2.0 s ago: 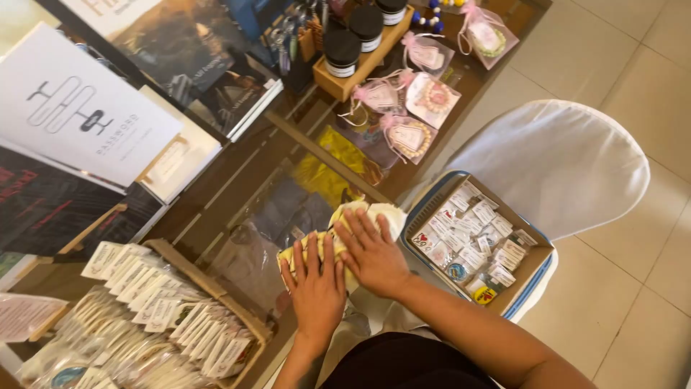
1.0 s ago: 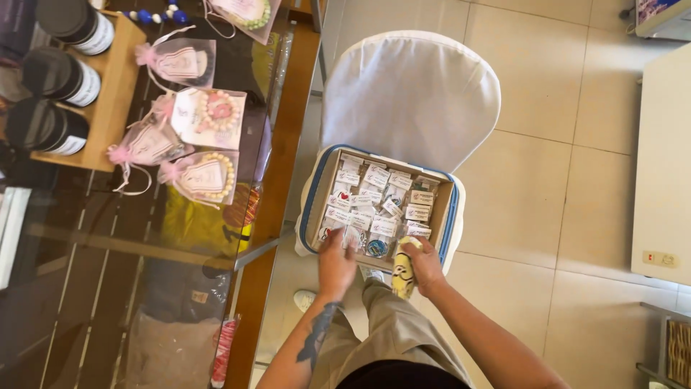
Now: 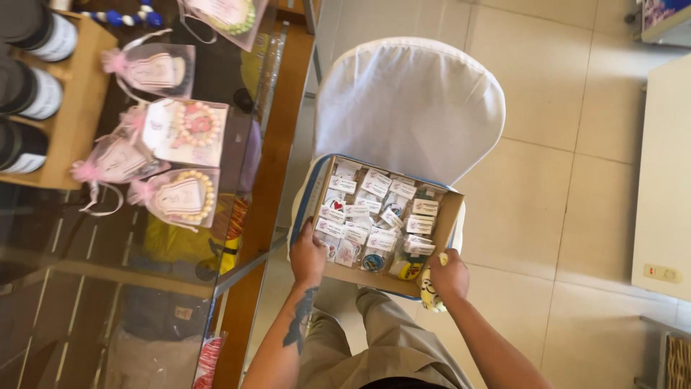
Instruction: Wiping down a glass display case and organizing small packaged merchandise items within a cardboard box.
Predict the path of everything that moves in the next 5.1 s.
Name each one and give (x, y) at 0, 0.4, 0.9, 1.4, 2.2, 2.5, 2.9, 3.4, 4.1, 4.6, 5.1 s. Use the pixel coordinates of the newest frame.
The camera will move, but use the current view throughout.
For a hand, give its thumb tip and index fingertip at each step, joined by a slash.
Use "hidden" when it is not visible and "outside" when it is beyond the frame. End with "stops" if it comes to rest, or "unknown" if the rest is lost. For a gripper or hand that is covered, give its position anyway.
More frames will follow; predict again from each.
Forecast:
yellow patterned cloth: (432, 287) (427, 288) (383, 316) (171, 381) (65, 382) outside outside outside outside outside outside
cardboard box of packaged keychains: (380, 229) (352, 236) (283, 282) outside outside outside outside outside stops
left hand: (314, 236)/(311, 217) (258, 310)/(245, 287) outside outside outside outside outside outside outside outside outside
right hand: (434, 257)/(445, 251) (413, 253)/(425, 237) (339, 289)/(352, 254) (103, 383)/(113, 341) outside outside outside outside outside outside outside

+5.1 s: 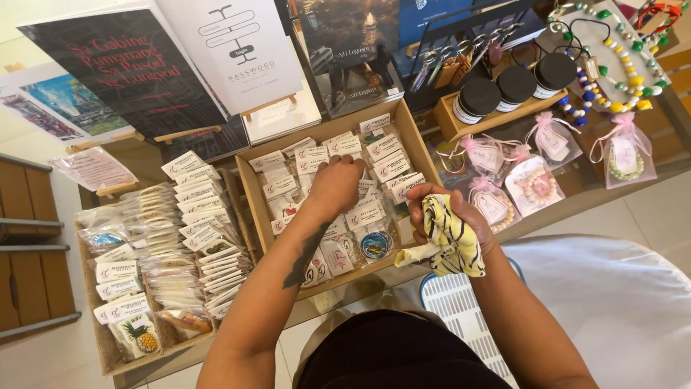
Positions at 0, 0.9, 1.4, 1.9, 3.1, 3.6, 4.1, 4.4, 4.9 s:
yellow patterned cloth: (449, 238) (445, 238) (446, 239) (445, 241) (363, 225) (360, 223) (364, 228) (348, 242) (345, 233)
left hand: (346, 186)/(357, 172) (343, 178)/(345, 169) (346, 200)/(364, 180) (336, 170)/(343, 139) (297, 199)/(299, 187) (300, 195)/(307, 186) (279, 187)/(290, 176) (280, 192)/(288, 178) (275, 195)/(291, 171)
right hand: (462, 193)/(410, 195) (451, 194)/(407, 196) (449, 195)/(406, 197) (449, 198)/(406, 198) (329, 202)/(311, 185) (334, 198)/(332, 180) (328, 198)/(320, 185) (305, 225)/(299, 210) (309, 217)/(302, 204)

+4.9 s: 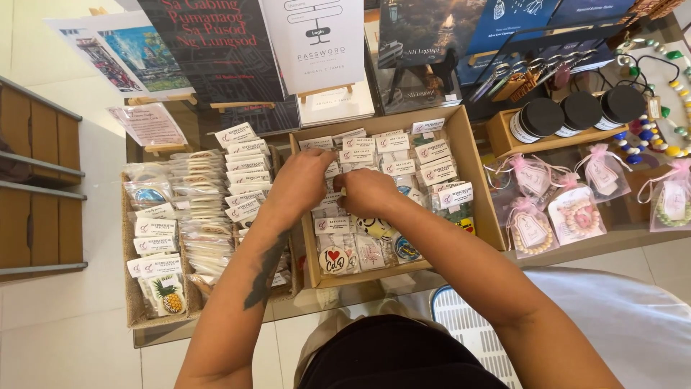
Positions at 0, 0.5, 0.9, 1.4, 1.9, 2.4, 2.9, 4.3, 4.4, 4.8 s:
yellow patterned cloth: (376, 226) (381, 224) (391, 212) (396, 200) (389, 204) (377, 213) (390, 227) (385, 247) (389, 242) (408, 195)
keychain packet with red heart: (329, 201) (335, 200) (339, 198) (348, 179) (342, 187) (327, 190) (335, 205) (339, 239) (339, 227) (361, 174)
left hand: (314, 178)/(334, 155) (313, 203)/(325, 198) (308, 184)/(319, 172) (322, 218)/(326, 217) (317, 221)/(333, 206) (316, 214)/(329, 212) (311, 205)/(324, 196) (330, 218)/(329, 210) (320, 195)/(324, 181) (324, 185)/(326, 182)
right hand: (342, 205)/(337, 191) (345, 208)/(341, 193) (354, 187)/(355, 171) (362, 172)/(369, 155) (352, 185)/(354, 169) (343, 200)/(345, 181) (353, 204)/(346, 199) (346, 227)/(347, 208) (350, 216)/(352, 195) (381, 169)/(378, 164)

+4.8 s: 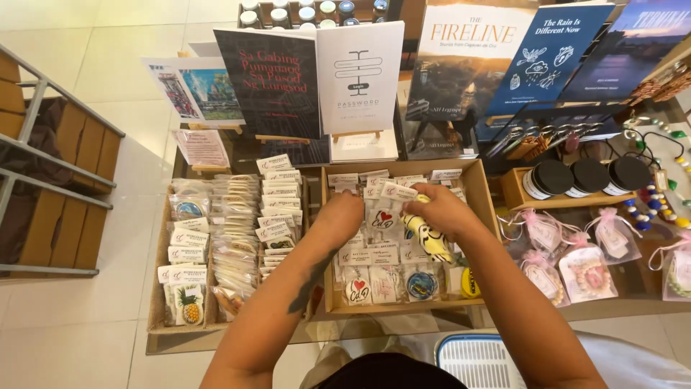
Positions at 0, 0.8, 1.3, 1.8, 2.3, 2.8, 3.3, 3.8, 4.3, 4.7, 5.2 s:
yellow patterned cloth: (428, 234) (411, 207) (384, 222) (381, 222) (378, 225) (410, 226) (423, 256) (392, 294) (404, 288) (402, 284) (394, 301)
keychain packet with red heart: (388, 210) (379, 176) (351, 194) (342, 190) (341, 192) (346, 186) (343, 181) stops
left hand: (349, 217)/(351, 215) (346, 221)/(351, 221) (346, 222)/(347, 229) (337, 214)/(343, 219) (337, 217)/(345, 221) (330, 203)/(339, 196) (339, 235)/(341, 240) (338, 236)/(343, 242) (328, 222)/(344, 218) (342, 207)/(345, 215) (341, 203)/(345, 209)
right hand: (405, 208)/(402, 203) (394, 172)/(392, 164) (360, 200)/(368, 183) (355, 198)/(358, 194) (357, 201)/(357, 195) (385, 195)/(382, 192) (400, 227)/(391, 221) (361, 266)/(363, 251) (372, 258)/(369, 249) (369, 253)/(367, 244) (363, 267)/(364, 251)

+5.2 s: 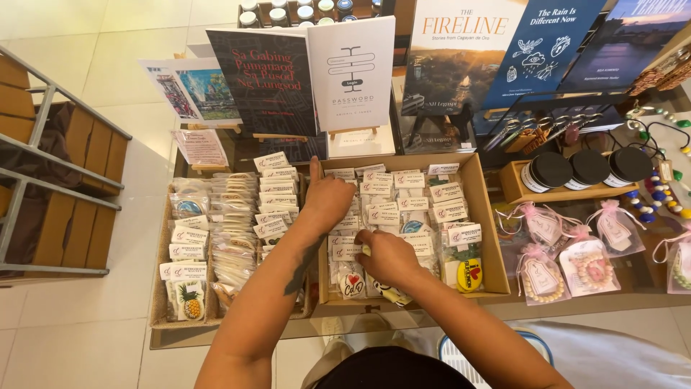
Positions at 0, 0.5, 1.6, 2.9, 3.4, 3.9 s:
yellow patterned cloth: (391, 292) (392, 287) (391, 290) (434, 269) (440, 282) (430, 265)
left hand: (337, 195)/(342, 202) (335, 215)/(342, 217) (335, 228)/(340, 232) (354, 250)/(364, 241) (364, 247)/(373, 235) (368, 222)/(374, 202)
right hand: (359, 258)/(360, 243) (363, 255)/(364, 242) (361, 253)/(363, 245) (410, 239)/(404, 231) (414, 252)/(408, 233) (409, 231)/(406, 211)

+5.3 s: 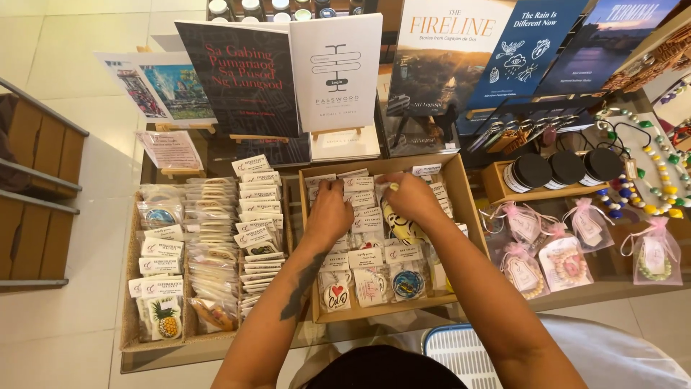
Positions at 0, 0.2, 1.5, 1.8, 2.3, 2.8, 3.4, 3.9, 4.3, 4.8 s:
yellow patterned cloth: (399, 224) (394, 225) hidden (392, 227) (395, 225) (418, 257) (414, 266) stops
left hand: (346, 204)/(339, 181) (348, 198)/(344, 176) (353, 197)/(353, 177) (344, 199)/(350, 182) (342, 184)/(345, 178) (349, 187)/(353, 172) (361, 217)/(358, 203) (360, 207)/(362, 203) (358, 203)/(363, 203) (358, 217)/(364, 217)
right hand: (385, 192)/(378, 182) (374, 180)/(366, 168) (379, 184)/(373, 174) (380, 181)/(373, 174) (378, 177)/(375, 169) (391, 222)/(383, 209) (401, 233)/(389, 207) stops

